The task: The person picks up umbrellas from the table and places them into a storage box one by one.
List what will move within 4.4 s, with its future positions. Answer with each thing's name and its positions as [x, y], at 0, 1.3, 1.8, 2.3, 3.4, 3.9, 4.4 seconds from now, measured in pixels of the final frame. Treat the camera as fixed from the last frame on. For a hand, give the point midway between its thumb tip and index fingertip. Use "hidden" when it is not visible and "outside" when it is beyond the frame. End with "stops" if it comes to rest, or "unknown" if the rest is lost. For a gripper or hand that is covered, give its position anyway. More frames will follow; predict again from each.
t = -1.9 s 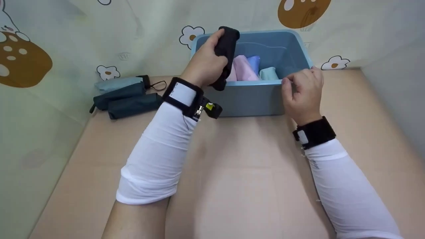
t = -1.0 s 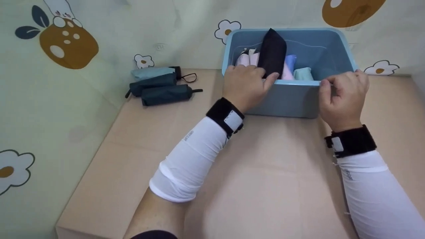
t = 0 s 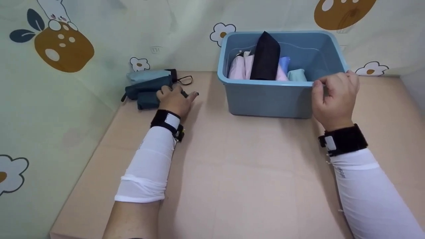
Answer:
dark teal folded umbrella: [154, 100] [155, 101] [201, 59] [270, 42] [298, 56] [314, 66] [312, 68]
left hand: [186, 93] [154, 100] [197, 69] [262, 52] [298, 64] [304, 71] [302, 79]

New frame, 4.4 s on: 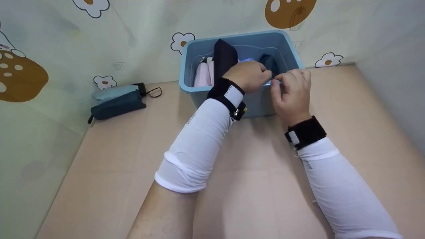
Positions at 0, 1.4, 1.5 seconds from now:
left hand: [262, 79] [190, 67] [184, 66]

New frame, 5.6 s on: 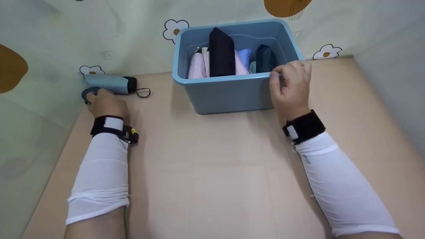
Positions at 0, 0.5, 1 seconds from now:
dark teal folded umbrella: [92, 94] [97, 87] [126, 56]
left hand: [112, 101] [108, 94] [132, 77]

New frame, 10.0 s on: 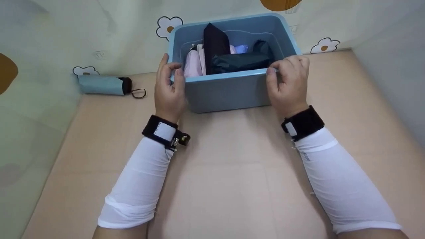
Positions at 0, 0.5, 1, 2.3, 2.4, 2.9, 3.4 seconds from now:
light blue folded umbrella with black handle: [106, 85] [106, 85] [106, 85] [106, 85] [106, 85] [103, 83] [102, 74]
left hand: [177, 70] [173, 69] [170, 86] [144, 87] [137, 83] [130, 90] [111, 89]
right hand: [267, 72] [267, 71] [293, 57] [297, 59] [295, 60] stops

